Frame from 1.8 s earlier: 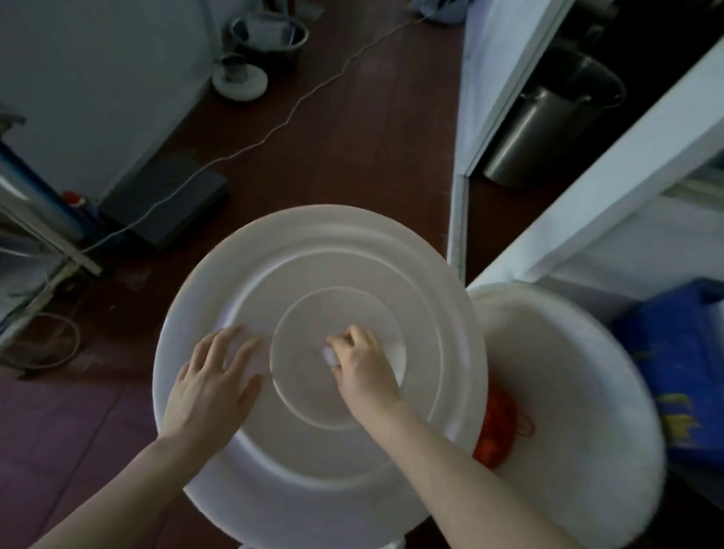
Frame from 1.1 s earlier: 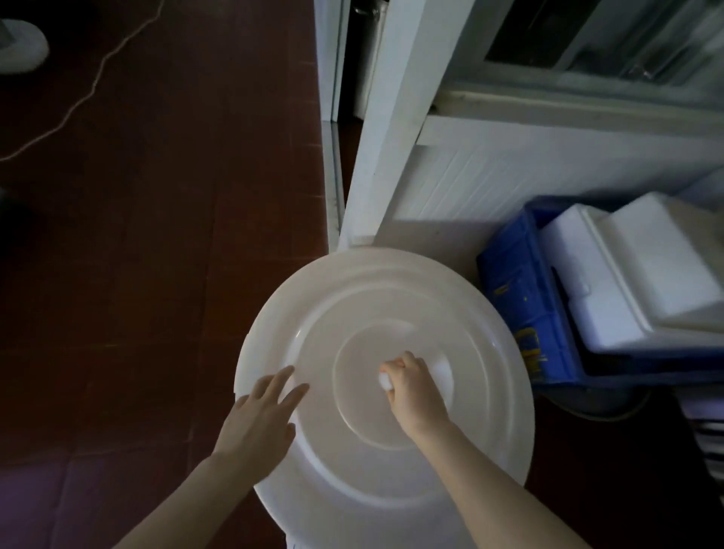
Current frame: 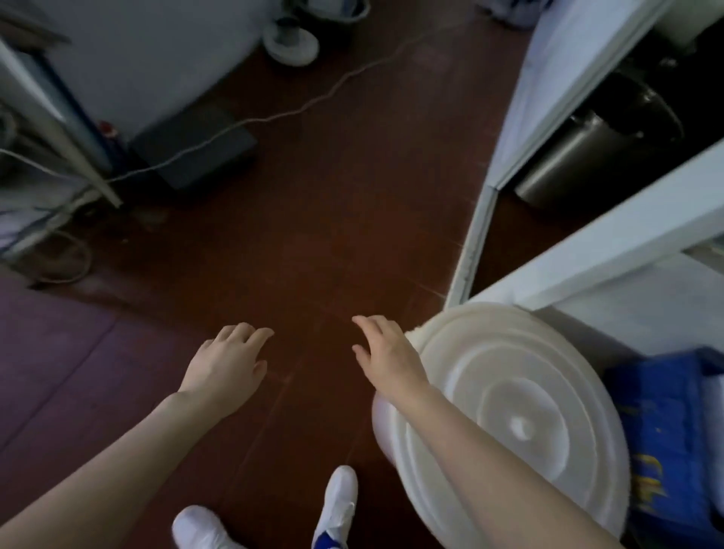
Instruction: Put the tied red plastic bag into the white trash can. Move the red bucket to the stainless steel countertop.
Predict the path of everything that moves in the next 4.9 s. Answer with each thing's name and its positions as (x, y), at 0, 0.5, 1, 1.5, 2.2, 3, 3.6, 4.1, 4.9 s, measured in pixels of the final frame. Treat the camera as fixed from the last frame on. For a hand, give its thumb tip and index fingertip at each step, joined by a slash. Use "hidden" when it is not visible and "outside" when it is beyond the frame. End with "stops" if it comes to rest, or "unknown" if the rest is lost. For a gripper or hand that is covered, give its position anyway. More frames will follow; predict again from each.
left hand: (265, 356)/(273, 323) outside unknown
right hand: (355, 342)/(355, 315) outside unknown

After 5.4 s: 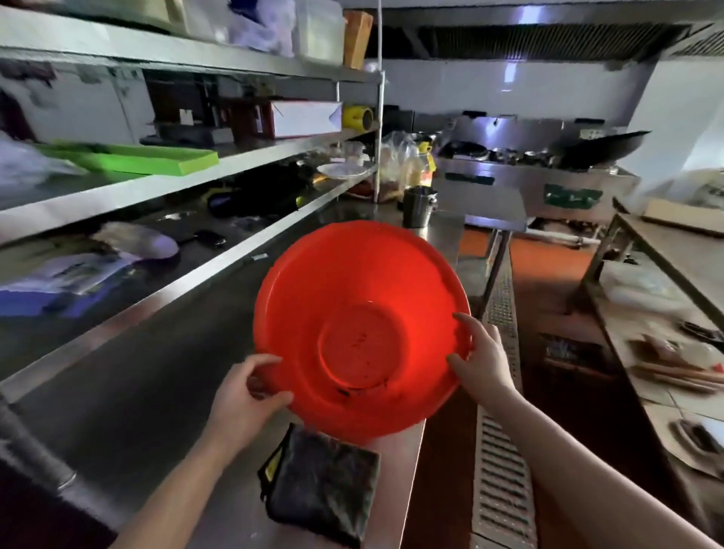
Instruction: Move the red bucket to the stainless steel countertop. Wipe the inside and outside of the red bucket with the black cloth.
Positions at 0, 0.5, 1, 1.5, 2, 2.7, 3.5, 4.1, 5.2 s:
red plastic bucket: (362, 331) (290, 295) (259, 329) (239, 337) (239, 337) (239, 337) (241, 339) (238, 337) (256, 351)
black cloth: (321, 484) (321, 484) (321, 484) (321, 484) (317, 477) (390, 355) (304, 339) (302, 326) (314, 298)
left hand: (292, 403)/(283, 366) (257, 344)/(240, 319) (275, 353)/(245, 343) (313, 473)/(263, 483) (338, 497)/(310, 505) (413, 355)/(387, 320) (304, 331)/(263, 356) (292, 337)/(267, 352) (333, 340)/(306, 349)
right hand: (451, 361)/(454, 315) (370, 280)/(365, 262) (337, 285)/(327, 268) (346, 405)/(326, 400) (361, 475)/(329, 466) (405, 357)/(380, 329) (302, 305)/(306, 318) (299, 290)/(308, 307) (310, 279)/(321, 287)

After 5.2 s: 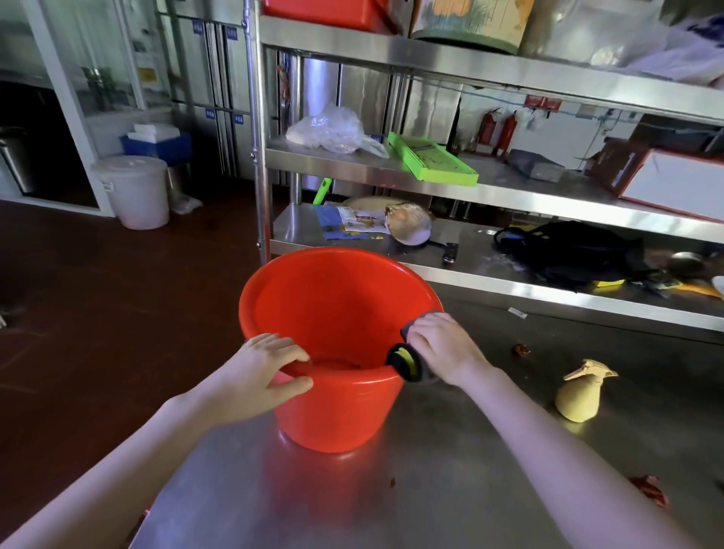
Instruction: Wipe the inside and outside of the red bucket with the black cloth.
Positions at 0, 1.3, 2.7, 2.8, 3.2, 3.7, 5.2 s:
red plastic bucket: (339, 343) (340, 346) (331, 352) (333, 352) (337, 350) (336, 348) (330, 357)
black cloth: (409, 357) (406, 370) (415, 359) (415, 352) (351, 401) (350, 402) (395, 393)
left hand: (313, 378)/(311, 364) (349, 394)/(336, 382) (266, 379)/(269, 360) (268, 382)/(267, 365) (309, 406)/(303, 386) (316, 406)/(306, 396) (278, 405)/(272, 379)
right hand: (411, 333)/(417, 352) (417, 343)/(420, 359) (420, 337)/(420, 352) (424, 333)/(422, 349) (361, 378)/(367, 398) (367, 377)/(366, 398) (407, 360)/(408, 377)

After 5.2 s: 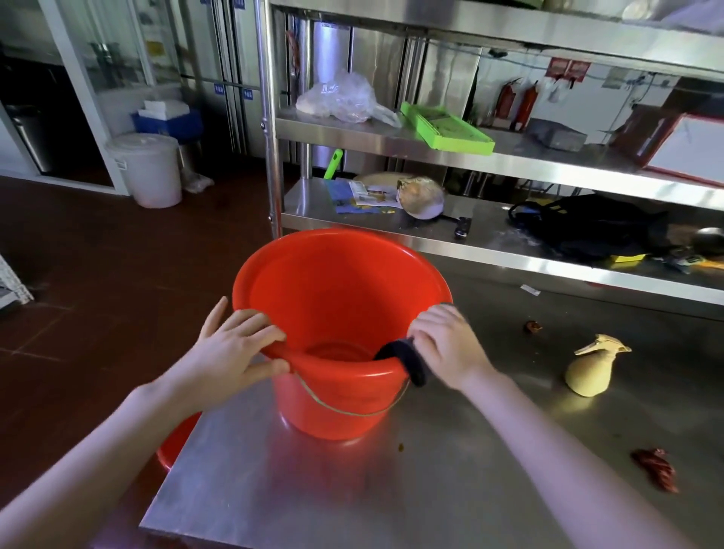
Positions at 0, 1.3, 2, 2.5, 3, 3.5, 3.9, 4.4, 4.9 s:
red plastic bucket: (342, 326) (354, 333) (334, 391) (340, 397) (308, 372) (301, 374) (316, 361) (314, 349) (327, 338)
black cloth: (405, 358) (376, 410) (357, 471) (348, 431) (303, 419) (325, 366) (297, 402) (327, 353) (290, 416)
left hand: (292, 366)/(285, 344) (274, 328)/(257, 300) (227, 462)/(188, 418) (246, 449)/(195, 433) (247, 438)/(194, 433) (248, 438)/(200, 427) (247, 437)/(203, 421) (222, 396)/(208, 397) (243, 407)/(229, 419)
right hand: (418, 327)/(418, 345) (364, 400)/(363, 402) (331, 496)/(338, 471) (321, 453)/(331, 411) (283, 432)/(290, 397) (304, 369)/(315, 349) (279, 407)/(285, 376) (311, 366)/(316, 342) (268, 434)/(273, 399)

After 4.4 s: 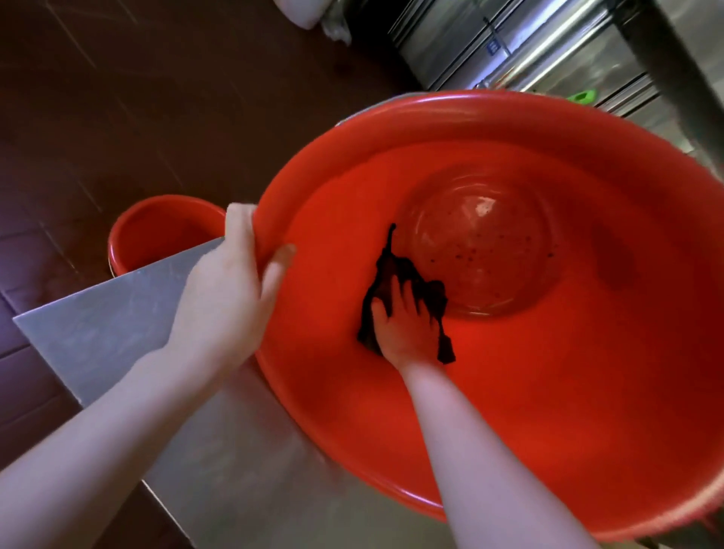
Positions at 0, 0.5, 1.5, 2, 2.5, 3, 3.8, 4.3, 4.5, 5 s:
red plastic bucket: (492, 306) (490, 301) (494, 282) (490, 302) (482, 285) (487, 273) (511, 299) (503, 286) stops
black cloth: (404, 303) (331, 346) (399, 287) (364, 341) (394, 297) (401, 278) (383, 360) (393, 316) (389, 321) (421, 304)
left hand: (291, 245)/(272, 227) (289, 281)/(261, 282) (310, 242)/(290, 139) (299, 315)/(238, 253) (301, 314)/(249, 249) (300, 316)/(264, 232) (334, 326)/(335, 317) (365, 324)/(342, 308) (360, 327)/(342, 316) (328, 263)/(343, 226)
right hand: (376, 301)/(398, 278) (290, 344)/(321, 303) (375, 276)/(395, 259) (330, 345)/(354, 302) (367, 287)/(392, 271) (377, 265)/(398, 254) (338, 368)/(354, 315) (359, 314)/(383, 278) (358, 315)/(381, 281) (395, 295)/(413, 278)

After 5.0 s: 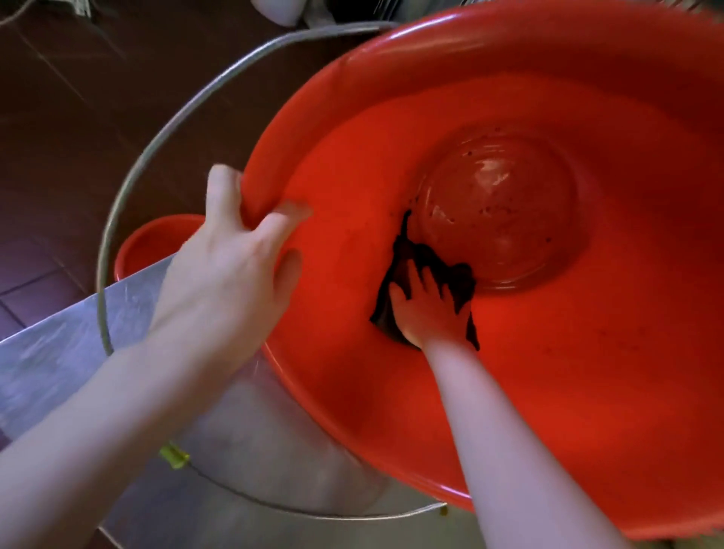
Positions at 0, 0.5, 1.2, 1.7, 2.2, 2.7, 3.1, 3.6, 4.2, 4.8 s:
red plastic bucket: (498, 260) (519, 308) (516, 295) (503, 261) (529, 265) (481, 271) (471, 251) (498, 180) (451, 249) (438, 243)
black cloth: (425, 289) (362, 383) (371, 349) (412, 283) (402, 357) (352, 343) (386, 261) (411, 262) (390, 275) (368, 255)
left hand: (288, 259)/(299, 214) (313, 349)/(306, 330) (310, 336)/(312, 322) (258, 278)/(266, 236) (302, 356)/(316, 263) (295, 376)/(283, 306) (307, 372)/(291, 299) (262, 260)/(254, 148) (252, 330)/(226, 263) (249, 333)/(235, 272)
right hand: (394, 284)/(414, 262) (307, 397)/(334, 336) (326, 355)/(353, 302) (383, 275)/(404, 254) (357, 362)/(369, 310) (303, 350)/(333, 295) (357, 248)/(381, 232) (372, 260)/(381, 238) (353, 266)/(376, 244) (338, 240)/(364, 222)

